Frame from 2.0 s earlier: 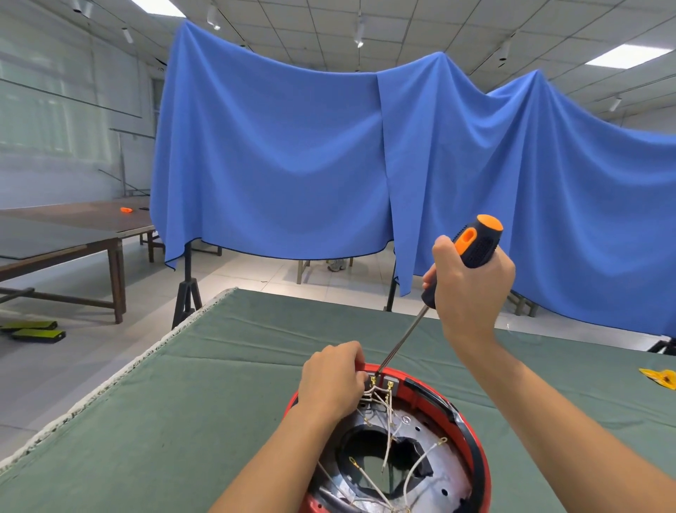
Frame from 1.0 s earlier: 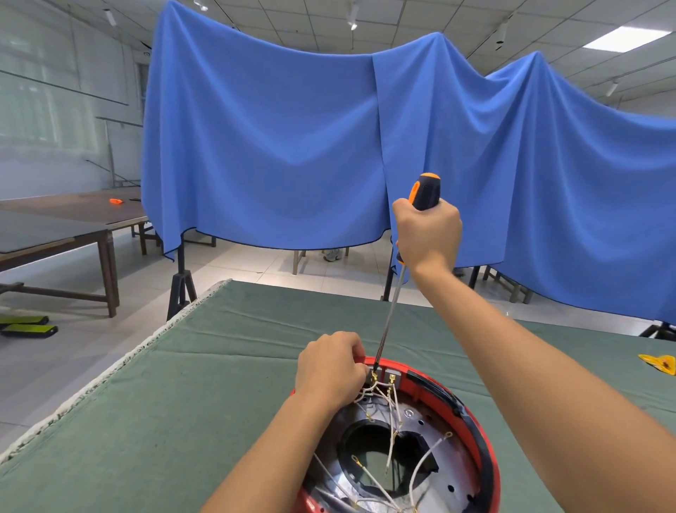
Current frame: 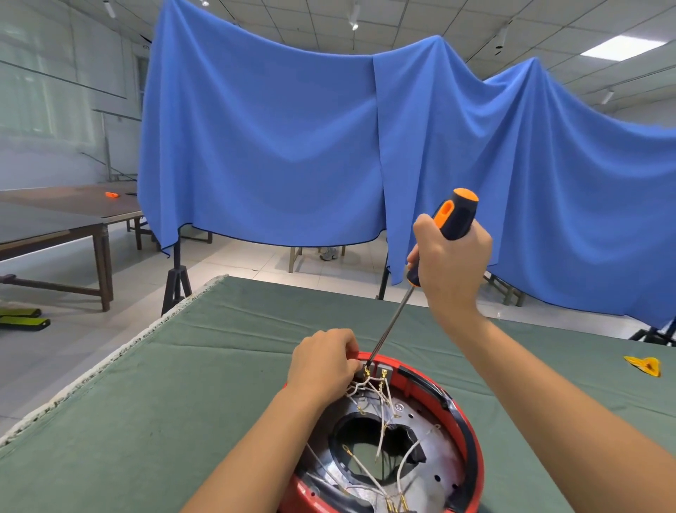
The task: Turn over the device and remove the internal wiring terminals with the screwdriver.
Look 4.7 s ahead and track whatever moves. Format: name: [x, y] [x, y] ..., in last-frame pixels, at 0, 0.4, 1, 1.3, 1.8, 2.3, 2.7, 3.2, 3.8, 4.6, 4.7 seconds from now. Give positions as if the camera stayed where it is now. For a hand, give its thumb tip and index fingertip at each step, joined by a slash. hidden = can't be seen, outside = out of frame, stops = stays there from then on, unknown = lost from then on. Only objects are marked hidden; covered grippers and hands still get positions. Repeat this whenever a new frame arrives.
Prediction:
black and orange screwdriver: [416, 276] [399, 265] [385, 266] [388, 267] [410, 264] [412, 274] [413, 272] [405, 262] [411, 266] [410, 281] [414, 284]
right hand: [420, 224]/[434, 240] [397, 210]/[411, 223] [377, 224]/[382, 231] [382, 227]/[384, 233] [410, 217]/[420, 227] [415, 220]/[429, 237] [416, 220]/[430, 232] [405, 211]/[415, 222] [412, 215]/[427, 227] [406, 224]/[424, 238] [412, 228]/[431, 242]

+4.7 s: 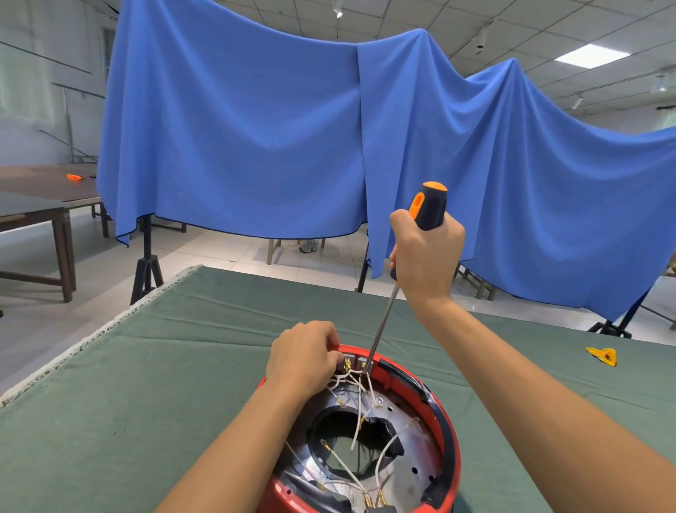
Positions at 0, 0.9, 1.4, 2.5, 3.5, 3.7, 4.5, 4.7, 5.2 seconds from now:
black and orange screwdriver: [396, 276] [399, 266] [412, 260] [401, 266] [410, 263] [410, 263] [420, 289] [433, 292] [449, 303]
left hand: [343, 345]/[338, 341] [343, 343]/[339, 339] [342, 344]/[339, 340] [344, 344]/[339, 339] [341, 343]/[338, 339] [341, 343]/[338, 339] [342, 343]/[344, 331] [337, 350]/[349, 342] [348, 359]/[356, 345]
right hand: [395, 220]/[414, 234] [404, 210]/[416, 223] [417, 202]/[436, 218] [408, 213]/[422, 226] [415, 205]/[433, 222] [418, 205]/[434, 223] [429, 235]/[441, 254] [446, 228]/[457, 256] [461, 240]/[467, 272]

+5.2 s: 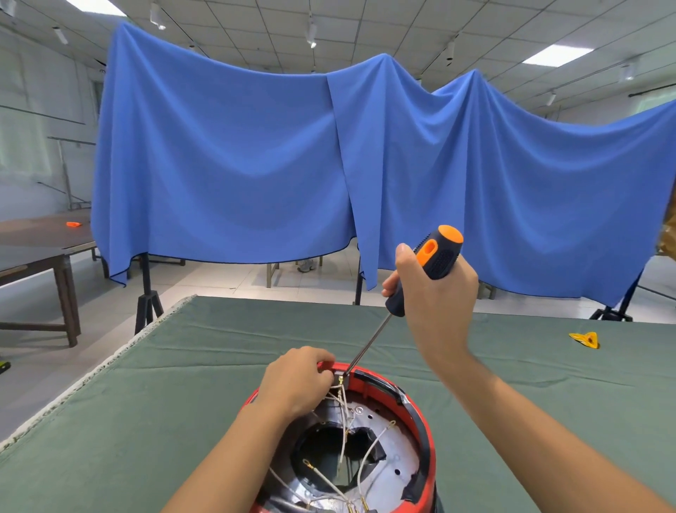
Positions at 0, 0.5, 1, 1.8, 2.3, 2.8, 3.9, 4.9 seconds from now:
black and orange screwdriver: [397, 304] [378, 299] [365, 295] [358, 299] [341, 279] [339, 271] [350, 270] [389, 303]
round red cooker body: [342, 448] [342, 443] [349, 437] [348, 438] [352, 435] [352, 430] [356, 429] [343, 441]
left hand: [328, 367]/[336, 353] [326, 358]/[325, 357] [321, 352]/[312, 357] [320, 352]/[316, 354] [322, 353]/[318, 355] [322, 353]/[312, 361] [321, 355]/[312, 361] [301, 352]/[316, 352]
right hand: [400, 247]/[409, 274] [378, 246]/[389, 269] [366, 242]/[377, 265] [358, 247]/[369, 267] [336, 224]/[350, 236] [329, 217]/[340, 228] [344, 222]/[350, 232] [383, 253]/[399, 278]

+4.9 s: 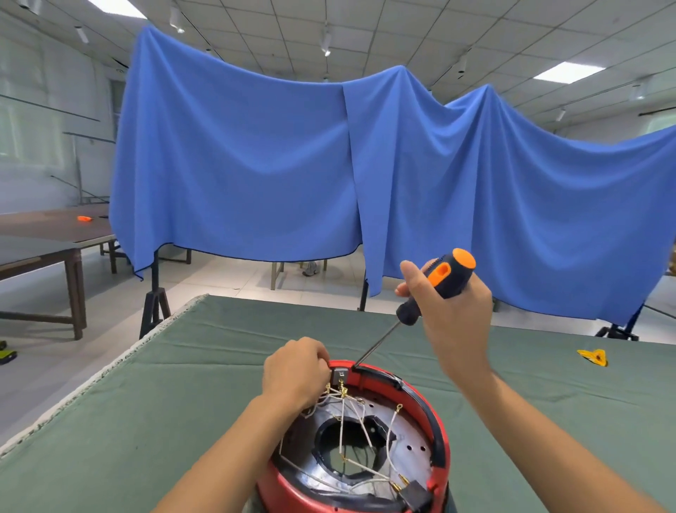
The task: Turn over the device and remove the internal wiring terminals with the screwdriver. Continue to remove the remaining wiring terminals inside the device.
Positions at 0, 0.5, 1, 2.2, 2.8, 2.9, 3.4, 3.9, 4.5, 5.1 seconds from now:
black and orange screwdriver: [410, 311] [422, 336] [403, 365] [495, 369] [456, 373] [454, 373] [451, 325] [412, 318] [438, 344] [437, 345]
round red cooker body: [355, 444] [351, 452] [352, 453] [353, 457] [348, 450] [349, 450] [352, 451] [352, 446] [348, 434] [343, 432]
white wire with brass terminals: hidden [340, 419] [330, 384] [453, 376] [460, 411] [459, 410] [454, 398] stops
left hand: [316, 355]/[330, 356] [336, 390]/[330, 385] [336, 364]/[328, 373] [376, 372]/[372, 333] [368, 370]/[369, 352] [365, 369]/[370, 353] [344, 368]/[365, 353] [318, 368]/[308, 367] [330, 361]/[326, 338] [332, 366]/[343, 331]
right hand: [406, 262]/[420, 287] [408, 311]/[423, 315] [366, 357]/[384, 352] [445, 348]/[457, 339] [447, 395]/[449, 381] [451, 394]/[454, 384] [427, 324]/[461, 334] [409, 304]/[423, 314] [442, 327]/[445, 335] [447, 329]/[447, 337]

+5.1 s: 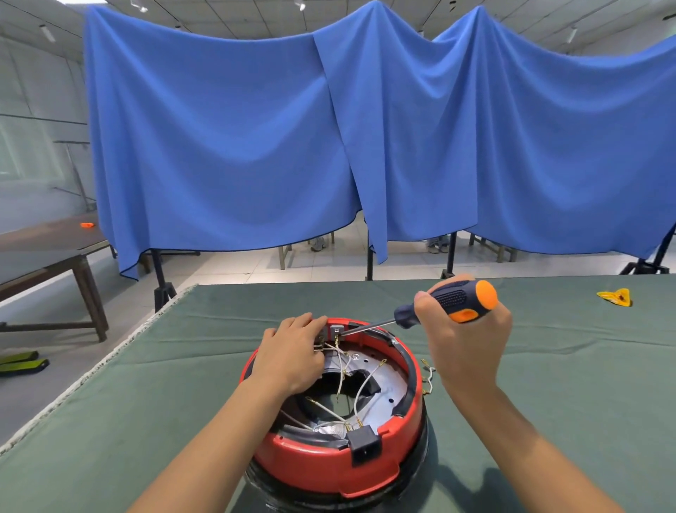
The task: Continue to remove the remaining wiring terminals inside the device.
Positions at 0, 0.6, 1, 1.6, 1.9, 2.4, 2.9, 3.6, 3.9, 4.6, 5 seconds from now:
black and orange screwdriver: [413, 313] [402, 305] [382, 275] [374, 260] [400, 274] [415, 283] [421, 269] [428, 280] [422, 281] [427, 272] [432, 282]
round red cooker body: [335, 413] [335, 417] [336, 415] [342, 408] [343, 415] [361, 426] stops
left hand: [316, 346]/[326, 306] [320, 350]/[326, 307] [324, 349]/[326, 308] [338, 324]/[335, 315] [338, 324]/[339, 314] [344, 335]/[341, 333] [343, 335]/[333, 343] [343, 335]/[339, 335] [343, 336]/[341, 334] [343, 336]/[340, 334] [330, 339]/[341, 329]
right hand: [423, 293]/[426, 302] [409, 286]/[417, 293] [378, 247]/[382, 265] [369, 227]/[375, 245] [390, 239]/[392, 262] [391, 251]/[405, 272] [416, 232]/[430, 246] [425, 244]/[441, 267] [419, 244]/[434, 267] [426, 240]/[441, 250] [431, 242]/[423, 263]

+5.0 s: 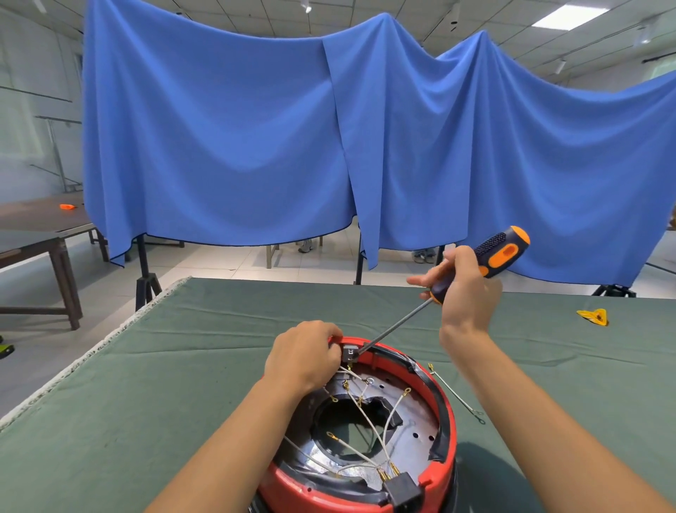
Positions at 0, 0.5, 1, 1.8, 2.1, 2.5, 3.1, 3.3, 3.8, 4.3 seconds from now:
black and orange screwdriver: [441, 290] [448, 313] [403, 350] [400, 350] [419, 343] [424, 338] [450, 316] [467, 305] [463, 324] [430, 323]
white wire with brass terminals: [365, 416] [365, 416] [375, 427] [397, 408] [359, 361] [371, 306] [418, 334] [450, 317] [437, 382] hidden
left hand: [333, 339]/[343, 330] [336, 336]/[344, 327] [364, 388]/[377, 388] [374, 385]/[377, 386] [342, 350]/[347, 350] [356, 314]/[358, 318] [405, 336]/[396, 338] [361, 333]/[358, 323] [327, 335]/[339, 323] [284, 349]/[296, 337]
right hand: [442, 252]/[435, 272] [455, 282]/[440, 302] [370, 357]/[378, 332] [369, 354]/[377, 340] [389, 338]/[391, 331] [394, 335]/[407, 320] [418, 316]/[425, 305] [443, 311]/[441, 297] [438, 323]/[442, 319] [414, 314]/[418, 323]

